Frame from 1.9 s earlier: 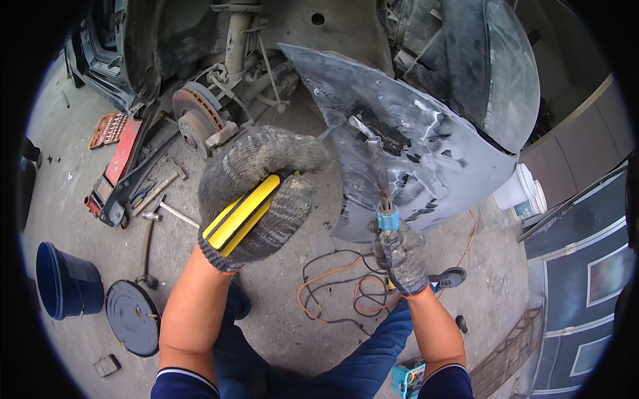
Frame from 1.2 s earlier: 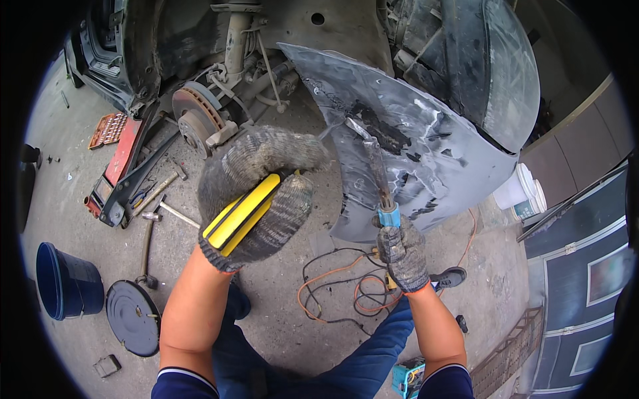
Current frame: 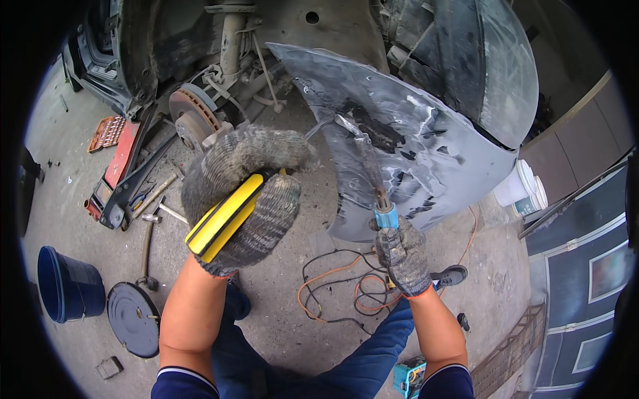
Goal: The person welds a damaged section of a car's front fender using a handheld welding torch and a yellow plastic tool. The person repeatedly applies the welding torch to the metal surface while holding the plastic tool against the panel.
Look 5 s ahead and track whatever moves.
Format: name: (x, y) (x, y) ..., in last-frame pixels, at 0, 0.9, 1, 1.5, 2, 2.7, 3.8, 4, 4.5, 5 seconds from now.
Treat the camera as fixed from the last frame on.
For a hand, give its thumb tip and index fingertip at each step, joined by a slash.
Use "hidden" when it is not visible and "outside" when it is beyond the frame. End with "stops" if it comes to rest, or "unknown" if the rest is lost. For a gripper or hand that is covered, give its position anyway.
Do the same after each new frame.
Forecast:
blue-handled welding iron: (380, 191) (381, 192) (382, 192) (383, 192) (386, 194) (388, 195) stops
yellow and black hand tool: (226, 216) (243, 225) stops
left hand: (300, 185)/(295, 154) (302, 182)/(306, 162) (302, 181)/(308, 164) stops
right hand: (381, 229)/(375, 225) (383, 230)/(376, 231) (383, 230)/(377, 230) (383, 231)/(378, 231) (385, 232)/(380, 231) (387, 233)/(382, 236) (389, 234)/(384, 233) stops

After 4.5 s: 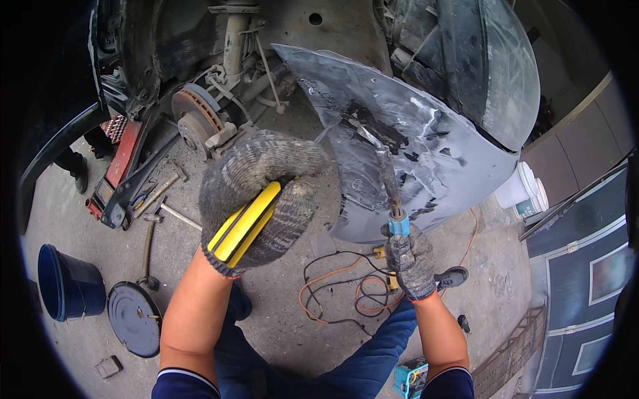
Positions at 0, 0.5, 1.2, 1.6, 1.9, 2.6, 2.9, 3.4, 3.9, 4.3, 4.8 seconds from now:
blue-handled welding iron: (393, 197) (394, 197) (395, 194) (407, 200) (409, 195) (457, 256) (511, 287) (532, 310) (518, 291) (498, 279) (485, 279)
yellow and black hand tool: (245, 224) (244, 224) (244, 222) (286, 214) (290, 206) (283, 196) (283, 189) (282, 172) (277, 180) (266, 192) (262, 204)
left hand: (309, 186)/(309, 168) (308, 184)/(310, 166) (311, 186)/(313, 164) (321, 184)/(328, 162) (326, 176)/(331, 162) (316, 176)/(324, 160) (318, 177)/(322, 159) (320, 158)/(328, 145) (315, 167)/(324, 149) (310, 171)/(318, 155) (306, 172)/(316, 161)
right hand: (394, 234)/(386, 235) (395, 235)/(386, 235) (394, 238)/(390, 234) (401, 233)/(394, 230) (406, 229)/(397, 228) (428, 290)/(428, 278) (478, 320)/(478, 305) (502, 332)/(506, 314) (488, 319)/(490, 301) (467, 313)/(468, 292) (457, 313)/(451, 290)

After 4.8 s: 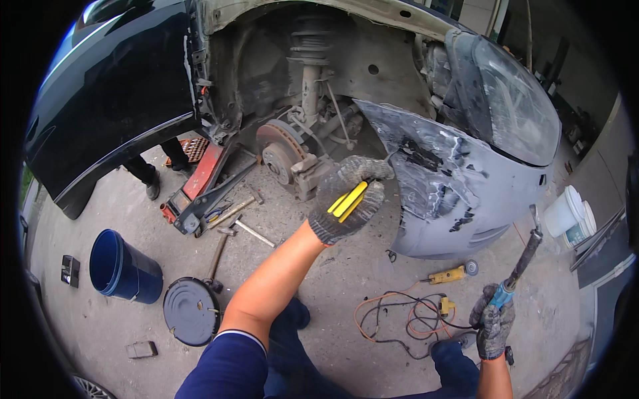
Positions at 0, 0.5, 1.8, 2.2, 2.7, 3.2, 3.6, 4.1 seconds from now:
blue-handled welding iron: (515, 275) (452, 224) (440, 213) (439, 210) (439, 209) (438, 211) stops
left hand: (378, 182)/(384, 175) (378, 186)/(383, 178) (381, 196)/(385, 178) (380, 188)/(384, 177) (381, 183)/(384, 173) (385, 191)/(388, 176) (389, 195)/(391, 176) (386, 186)/(388, 177)
right hand: (491, 304)/(488, 290) (452, 255)/(449, 250) (436, 261)/(440, 237) (439, 242)/(439, 238) (440, 240)/(440, 237) (437, 248)/(439, 236) (430, 262)/(431, 238) (430, 254)/(432, 231)

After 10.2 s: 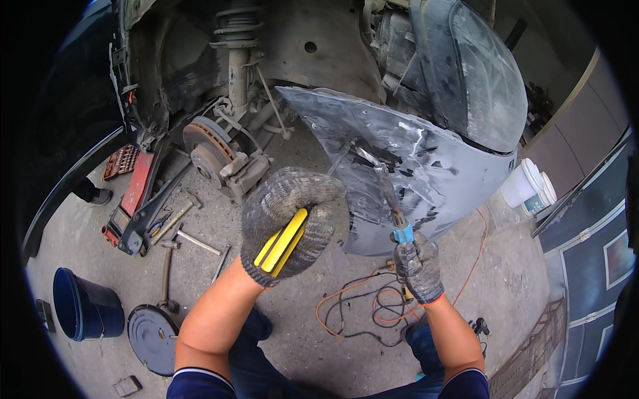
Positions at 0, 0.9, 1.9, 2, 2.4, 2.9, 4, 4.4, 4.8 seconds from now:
blue-handled welding iron: (396, 212) (398, 213) (387, 209) (387, 210) (395, 214) (381, 211) (384, 213) (389, 215) (391, 217)
yellow and black hand tool: (282, 242) (268, 244) (260, 239) stops
thin grey plastic filler strip: (335, 163) (326, 164) (318, 161) stops
left hand: (331, 205)/(333, 193) (320, 205)/(321, 192) (315, 203)/(312, 189) stops
right hand: (400, 244)/(400, 246) (401, 246)/(401, 246) (389, 243)/(389, 239) (389, 242)/(390, 241) (395, 246)/(393, 240) (384, 242)/(385, 247) (387, 243)/(388, 244) (390, 245)/(389, 240) (393, 248)/(392, 242)

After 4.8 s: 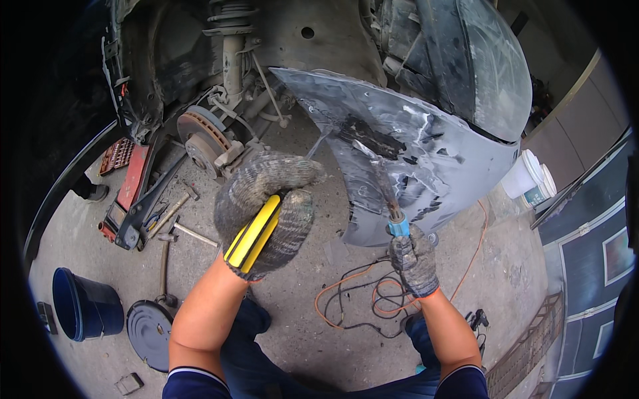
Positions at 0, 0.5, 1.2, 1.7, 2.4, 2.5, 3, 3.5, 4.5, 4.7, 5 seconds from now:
blue-handled welding iron: (392, 206) (409, 228) (361, 211) (362, 208) (365, 208) (365, 204) (362, 211) (366, 208) (372, 210) stops
yellow and black hand tool: (254, 233) (248, 240) (235, 226) (234, 226) (237, 226) stops
left hand: (311, 191)/(311, 176) (301, 197)/(305, 183) (284, 187)/(281, 159) (288, 184)/(287, 157) (289, 184)/(289, 159) (289, 183)/(289, 160) (290, 183)/(292, 160) (290, 184)/(292, 162) (291, 185)/(294, 165) stops
right hand: (394, 239)/(393, 232) (410, 261)/(401, 262) (368, 255)/(377, 235) (370, 250)/(379, 231) (372, 251)/(383, 230) (372, 250)/(383, 229) (374, 253)/(383, 231) (377, 252)/(386, 229) (383, 252)/(392, 231) stops

